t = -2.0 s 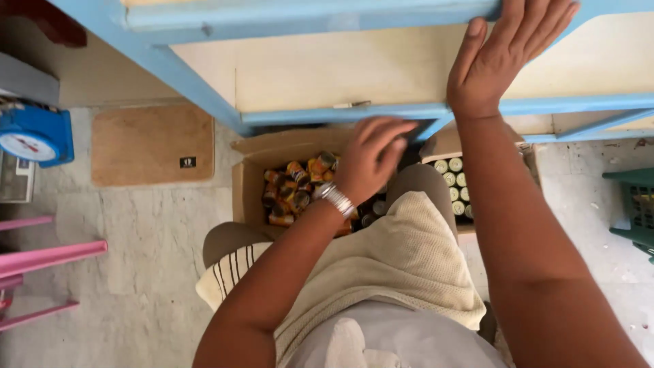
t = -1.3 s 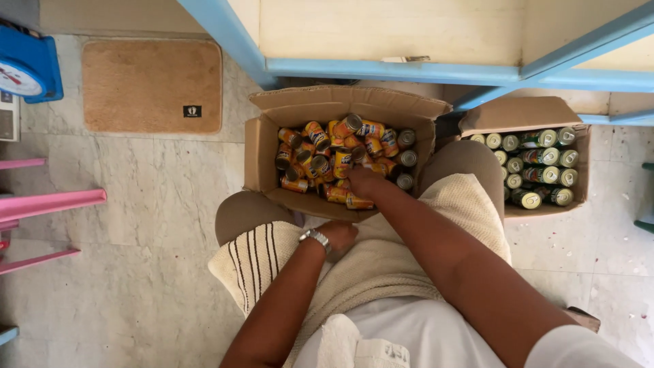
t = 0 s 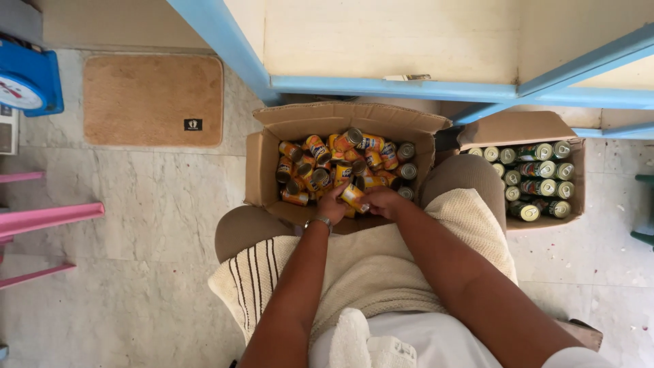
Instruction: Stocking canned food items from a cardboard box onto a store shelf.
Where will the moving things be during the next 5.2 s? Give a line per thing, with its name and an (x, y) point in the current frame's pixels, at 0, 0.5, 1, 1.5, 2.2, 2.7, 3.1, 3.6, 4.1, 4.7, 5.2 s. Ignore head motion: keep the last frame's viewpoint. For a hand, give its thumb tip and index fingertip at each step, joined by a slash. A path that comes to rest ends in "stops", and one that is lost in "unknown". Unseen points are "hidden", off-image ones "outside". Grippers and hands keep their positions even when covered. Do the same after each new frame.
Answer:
yellow and red Argentina can: (355, 197) (355, 185) (353, 183) (356, 164) (361, 24) outside outside outside outside outside outside
left hand: (349, 205)/(350, 182) (341, 185)/(342, 175) (339, 178)/(339, 166) (353, 176)/(334, 155) (353, 61)/outside outside outside outside outside outside outside
right hand: (357, 202)/(358, 198) (365, 172)/(364, 183) (361, 188)/(358, 190) (361, 188)/(367, 155) (372, 113)/outside outside outside outside outside outside outside

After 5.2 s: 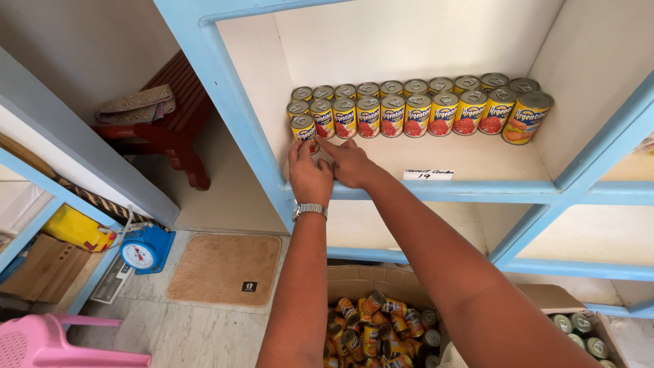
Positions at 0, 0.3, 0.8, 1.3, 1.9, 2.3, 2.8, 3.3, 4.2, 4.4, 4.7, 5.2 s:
yellow and orange Argentina can: (395, 364) (395, 364) (395, 364) (395, 364) (395, 364) (395, 364) (395, 364) (395, 364) outside outside stops
left hand: (320, 160)/(309, 141) (319, 161)/(308, 139) (315, 163)/(299, 136) (315, 163)/(296, 135) (319, 160)/(312, 162) unknown
right hand: (329, 167)/(317, 136) (328, 167)/(314, 139) (325, 168)/(309, 143) (319, 167)/(306, 144) (323, 170)/(324, 169) unknown

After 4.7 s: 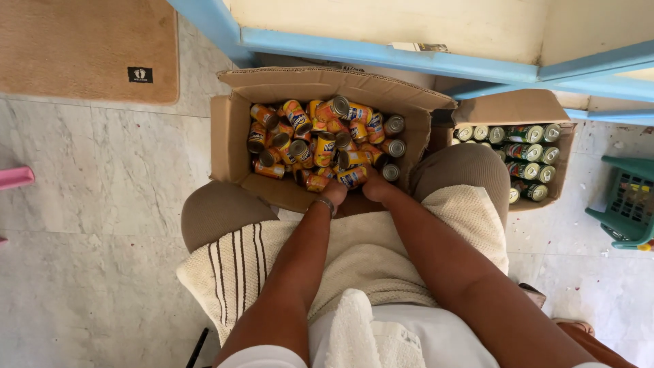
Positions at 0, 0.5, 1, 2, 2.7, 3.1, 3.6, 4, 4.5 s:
yellow and orange Argentina can: (353, 177) (356, 180) (350, 178) (399, 183) outside hidden hidden hidden hidden
left hand: (344, 184)/(345, 183) (345, 188)/(346, 179) (333, 182)/(334, 167) (375, 187)/(377, 165) (569, 252)/(589, 242) unknown
right hand: (362, 179)/(361, 164) (359, 177)/(364, 168) (361, 179)/(358, 164) (395, 171)/(393, 151) (521, 201)/(555, 166) outside outside outside outside

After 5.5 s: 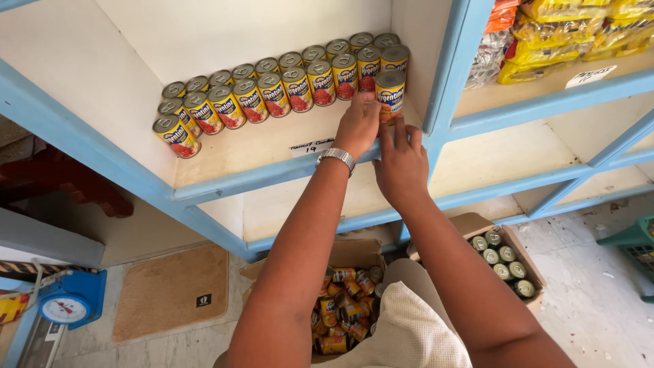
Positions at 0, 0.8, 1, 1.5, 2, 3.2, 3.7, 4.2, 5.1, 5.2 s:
yellow and orange Argentina can: (389, 94) (398, 87) (397, 83) (393, 82) (389, 82) hidden hidden hidden hidden hidden
yellow and orange Argentina can: hidden hidden hidden hidden hidden (318, 276) (318, 276) (321, 286) (328, 304) (326, 304)
left hand: (379, 103)/(374, 97) (386, 95)/(387, 91) (389, 98)/(388, 90) (390, 95)/(383, 80) (385, 98)/(368, 81) (309, 299)/(308, 295) (315, 297)/(313, 281) (318, 287)/(318, 268) (329, 311)/(320, 295) (329, 312)/(320, 297)
right hand: (377, 166)/(384, 121) (374, 152)/(384, 112) (372, 149)/(380, 113) (368, 149)/(371, 118) (364, 151)/(375, 122) (316, 298)/(312, 284) (337, 308)/(332, 292) (331, 304)/(327, 287) (338, 308)/(332, 296) (340, 309)/(334, 297)

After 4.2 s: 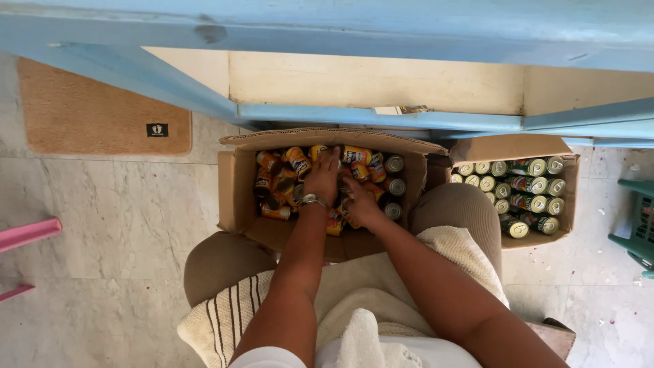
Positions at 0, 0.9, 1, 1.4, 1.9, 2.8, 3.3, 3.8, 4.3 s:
yellow and orange Argentina can: (332, 167) (333, 188) (332, 187) (341, 197) (349, 190) (373, 218) (525, 260) outside outside
left hand: (333, 174)/(338, 150) (335, 199)/(329, 177) (335, 200)/(327, 179) (335, 201)/(326, 185) (341, 198)/(332, 189) (366, 243)/(363, 230) outside unknown
right hand: (345, 200)/(344, 177) (351, 203)/(345, 186) (352, 205)/(347, 187) (357, 202)/(354, 183) (367, 206)/(361, 185) (403, 244)/(395, 224) (538, 299)/(581, 275) outside outside

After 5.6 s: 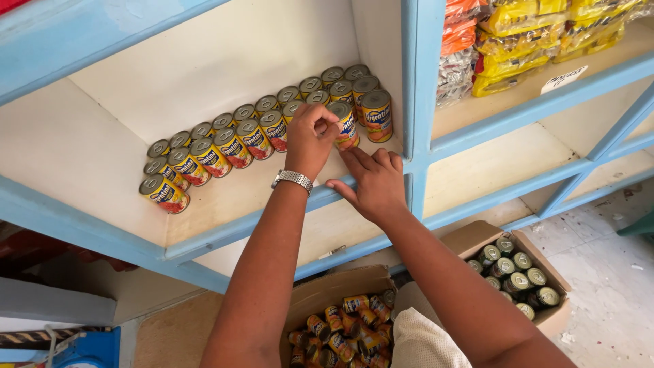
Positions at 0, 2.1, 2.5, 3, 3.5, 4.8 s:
left hand: (338, 123)/(332, 120) (315, 312)/(312, 301) (327, 341)/(323, 334) (338, 366)/(338, 364) outside outside/(357, 366)
right hand: (329, 183)/(343, 149) (358, 182)/(357, 168) (326, 298)/(327, 274) (354, 355)/(355, 346) outside/(359, 356) outside/(362, 367)

